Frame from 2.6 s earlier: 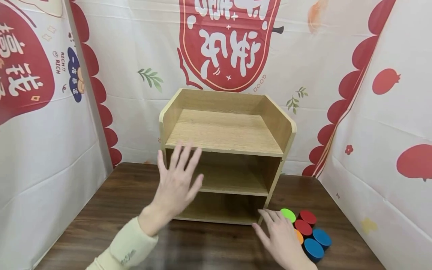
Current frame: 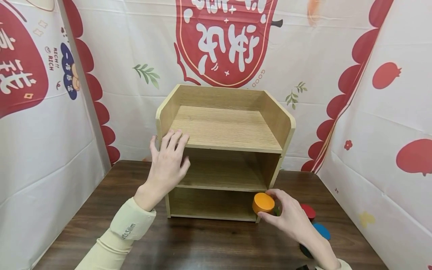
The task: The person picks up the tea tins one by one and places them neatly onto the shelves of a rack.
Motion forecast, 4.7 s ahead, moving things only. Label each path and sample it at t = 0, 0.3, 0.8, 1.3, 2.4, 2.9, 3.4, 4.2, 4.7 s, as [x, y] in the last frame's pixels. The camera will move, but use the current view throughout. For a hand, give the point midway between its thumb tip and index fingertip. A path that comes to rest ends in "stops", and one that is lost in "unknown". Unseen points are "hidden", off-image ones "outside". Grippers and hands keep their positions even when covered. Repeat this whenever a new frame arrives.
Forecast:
orange round tea tin: [263, 204] [254, 191] [239, 173] [226, 152] [212, 130] stops
right hand: [268, 203] [260, 192] [245, 175] [231, 153] [217, 130] [217, 130] [238, 136] [300, 188] [317, 235]

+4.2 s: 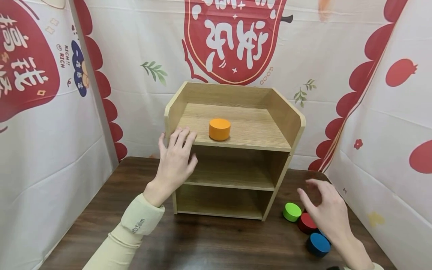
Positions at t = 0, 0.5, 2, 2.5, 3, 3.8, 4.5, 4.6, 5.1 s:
blue round tea tin: [318, 244] [316, 243] [295, 225] [284, 199] [275, 172] [261, 130] stops
right hand: [308, 187] [325, 235] [300, 224] [288, 199] [280, 172] [266, 128] stops

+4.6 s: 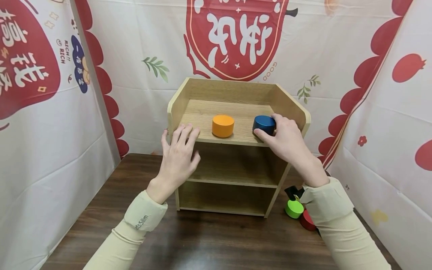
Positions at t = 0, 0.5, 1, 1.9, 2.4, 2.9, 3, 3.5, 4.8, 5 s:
green round tea tin: [294, 208] [294, 208] [294, 208] [293, 208] [292, 208] [291, 205] [291, 203] [290, 202] [246, 181] [237, 173]
right hand: [270, 123] [273, 124] [291, 149] [300, 202] [299, 207] [296, 203] [296, 202] [294, 202] [249, 182] [241, 174]

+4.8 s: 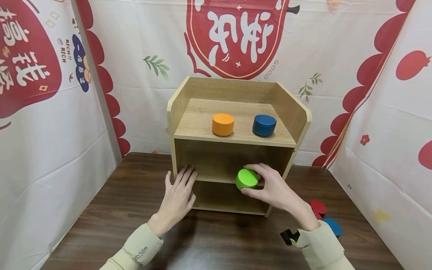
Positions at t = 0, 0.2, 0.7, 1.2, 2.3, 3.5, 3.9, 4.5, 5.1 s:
green round tea tin: [246, 180] [237, 172] [226, 165] [222, 167] stops
red round tea tin: [311, 219] [311, 219] [311, 219] [311, 219] hidden [310, 219] [305, 218] [290, 216] [272, 206]
right hand: [250, 180] [241, 173] [229, 164] [226, 165] [290, 191] [317, 218] [312, 219] [294, 218] [278, 207]

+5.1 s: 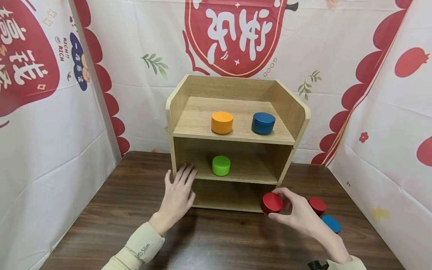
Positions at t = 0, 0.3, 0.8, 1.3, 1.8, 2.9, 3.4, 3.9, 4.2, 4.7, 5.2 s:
red round tea tin: [271, 203] [264, 193] [255, 175] [254, 168] stops
blue round tea tin: [331, 224] [331, 224] [331, 224] [331, 224] [331, 224] [331, 224] [327, 224] [319, 223] [310, 219] [290, 214] [265, 209]
right hand: [277, 205] [269, 194] [262, 175] [261, 167] [261, 166] [329, 209] [332, 223] [325, 222] [314, 218] [293, 214] [268, 208]

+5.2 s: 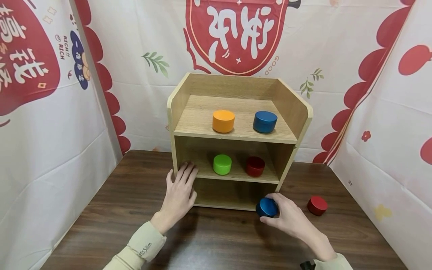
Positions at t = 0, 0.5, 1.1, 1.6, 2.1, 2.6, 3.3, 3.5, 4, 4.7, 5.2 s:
blue round tea tin: [267, 208] [248, 198] [231, 193] [218, 192] [216, 195] stops
red round tea tin: [317, 205] [317, 205] [317, 205] [317, 205] [317, 205] [317, 205] [317, 205] [317, 205] [317, 205] [316, 205] [304, 203]
right hand: [270, 208] [251, 198] [233, 191] [222, 191] [220, 194] [220, 195] [255, 198] [280, 196] [319, 195] [324, 205] [309, 203]

